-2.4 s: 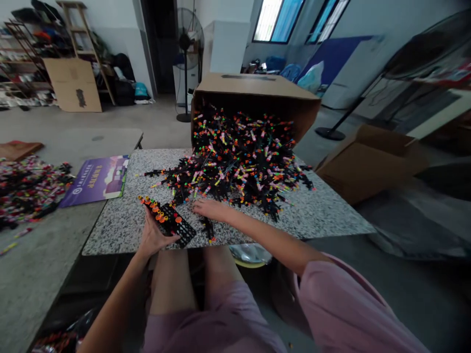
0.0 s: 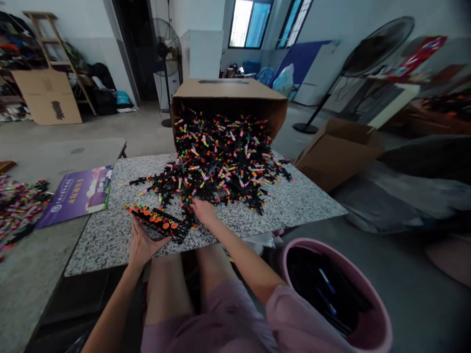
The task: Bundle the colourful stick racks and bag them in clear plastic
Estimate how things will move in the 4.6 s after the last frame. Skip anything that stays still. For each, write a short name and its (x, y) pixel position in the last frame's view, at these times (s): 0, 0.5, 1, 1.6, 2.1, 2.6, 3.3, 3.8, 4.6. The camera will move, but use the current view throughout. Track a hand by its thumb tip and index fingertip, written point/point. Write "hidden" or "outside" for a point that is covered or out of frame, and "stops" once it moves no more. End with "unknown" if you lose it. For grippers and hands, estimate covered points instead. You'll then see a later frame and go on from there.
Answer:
bundle of black stick racks with colourful tips: (160, 222) (161, 224) (159, 238) (151, 228) (151, 227) (151, 225) (158, 239) (162, 245) (163, 245)
black stick rack: (191, 211) (209, 218) (218, 207) (184, 223) (183, 224) (161, 237) hidden hidden hidden
left hand: (171, 238)/(132, 215) (164, 230)/(126, 214) (160, 219)/(157, 232) (153, 218)/(152, 228) (155, 219)/(154, 229) (153, 220)/(155, 229) (145, 214)/(149, 211) (148, 219)/(154, 217) (149, 216)/(156, 215)
right hand: (193, 207)/(193, 206) (212, 224)/(213, 213) (221, 213)/(218, 207) (173, 235)/(174, 229) (168, 238)/(170, 228) (161, 250)/(163, 240) (185, 210)/(186, 206) (183, 218)/(187, 209) unknown

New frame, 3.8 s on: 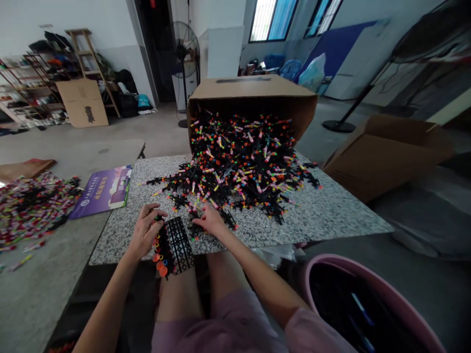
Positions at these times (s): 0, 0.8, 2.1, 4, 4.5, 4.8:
black stick rack: (228, 219) (228, 219) (192, 210) hidden hidden hidden
black stick rack: hidden (228, 218) (228, 218) (228, 218) (219, 232) (206, 208)
left hand: (161, 220)/(166, 218) (162, 217)/(169, 216) (161, 215)/(169, 199) stops

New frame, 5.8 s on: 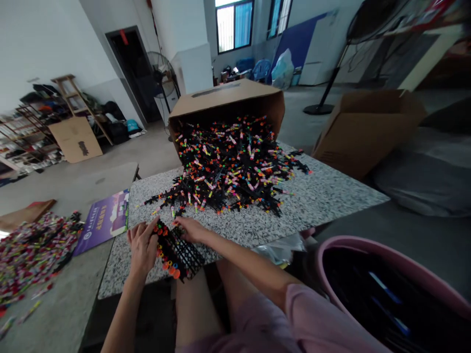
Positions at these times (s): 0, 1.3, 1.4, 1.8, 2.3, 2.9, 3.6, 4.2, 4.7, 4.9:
black stick rack: hidden hidden hidden hidden hidden (201, 220) (180, 236) (173, 238) hidden hidden
left hand: (154, 231)/(159, 216) (156, 230)/(167, 224) (156, 230)/(167, 225) (156, 232)/(167, 227) (153, 233)/(166, 229) (156, 231)/(168, 228) (161, 233)/(169, 229) (160, 236)/(167, 233) (168, 243)/(167, 237) (166, 243)/(168, 236)
right hand: (180, 234)/(173, 225) (178, 240)/(182, 236) (179, 241)/(182, 234) (178, 242)/(181, 235) (175, 217)/(176, 211) (206, 229)/(206, 228) (179, 249)/(181, 246) (182, 243)/(180, 238) (177, 207)/(172, 208) (192, 210)/(189, 205)

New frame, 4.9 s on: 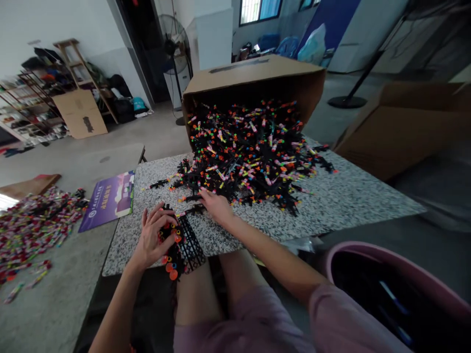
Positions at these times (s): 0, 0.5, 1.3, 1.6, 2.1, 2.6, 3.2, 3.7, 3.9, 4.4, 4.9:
black stick rack: (194, 198) (214, 211) (193, 225) (197, 229) (183, 230) hidden hidden hidden hidden hidden hidden
black stick rack: (194, 210) (194, 210) (194, 210) (194, 210) (194, 210) (223, 213) (205, 234) (187, 238) hidden hidden hidden
black stick rack: hidden hidden hidden hidden hidden hidden hidden hidden hidden (220, 201) (229, 223)
left hand: (175, 233)/(177, 227) (181, 235)/(182, 227) (179, 234)/(182, 229) (179, 233)/(182, 227) (173, 235)/(177, 229) (184, 238)/(178, 228) (183, 232)/(179, 227) (182, 233)/(179, 229) (182, 233)/(178, 229) (182, 229)/(180, 228) (188, 235)/(192, 230)
right hand: (202, 200)/(198, 194) (224, 221)/(220, 222) (186, 239)/(196, 238) (188, 240)/(195, 238) (188, 245)/(186, 235) (208, 225)/(209, 221) (194, 244)/(194, 241) (188, 252)/(186, 238) (205, 223)/(206, 206) (218, 206)/(220, 195) (212, 224)/(208, 223)

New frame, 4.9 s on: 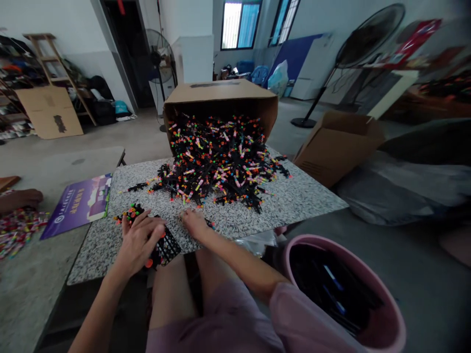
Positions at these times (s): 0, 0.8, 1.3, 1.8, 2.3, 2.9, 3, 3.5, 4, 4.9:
bundle of black stick racks with colourful tips: (158, 242) (152, 236) (149, 234) (152, 240) (153, 235) (149, 235) (148, 235) (152, 236) (154, 236) (154, 244)
black stick rack: (205, 222) (182, 222) (171, 236) hidden hidden hidden hidden hidden hidden hidden
black stick rack: hidden hidden hidden (189, 203) (194, 208) (174, 238) (170, 240) hidden hidden hidden
black stick rack: hidden hidden hidden hidden hidden hidden hidden hidden (196, 187) (176, 206)
left hand: (163, 228)/(168, 225) (162, 223)/(164, 227) (159, 226)/(160, 231) (165, 228)/(163, 233) (165, 227)/(162, 233) (164, 225)/(163, 228) (164, 225)/(166, 225) (165, 224)/(162, 229) (160, 205)/(158, 207) (160, 209)/(160, 211)
right hand: (189, 223)/(186, 222) (173, 240)/(176, 235) (169, 245)/(169, 238) (182, 215)/(184, 209) (189, 211)/(191, 209) (168, 248)/(172, 246) (168, 250)/(171, 248) (165, 253)/(167, 245) (190, 196)/(200, 186) (166, 214)/(171, 215)

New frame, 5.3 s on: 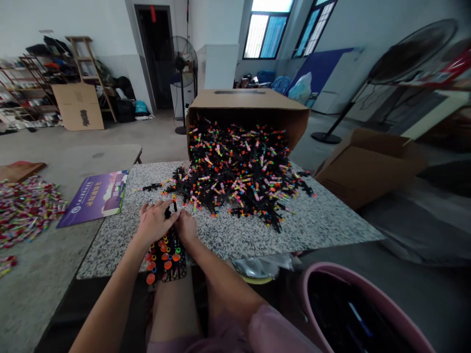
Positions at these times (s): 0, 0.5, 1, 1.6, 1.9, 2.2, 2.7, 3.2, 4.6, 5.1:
black stick rack: hidden hidden (188, 193) (183, 213) (173, 211) (171, 204) hidden hidden hidden hidden
black stick rack: hidden hidden hidden hidden hidden hidden (183, 213) (174, 215) hidden hidden
black stick rack: hidden hidden hidden hidden hidden hidden hidden hidden (193, 213) (175, 210)
right hand: (177, 219)/(179, 216) (177, 224)/(178, 222) (191, 201)/(191, 191) (177, 221)/(180, 212) (175, 220)/(176, 213) (176, 219)/(177, 208) (179, 222)/(182, 208) (180, 222)/(176, 211) (186, 227)/(189, 225) (177, 224)/(178, 219)

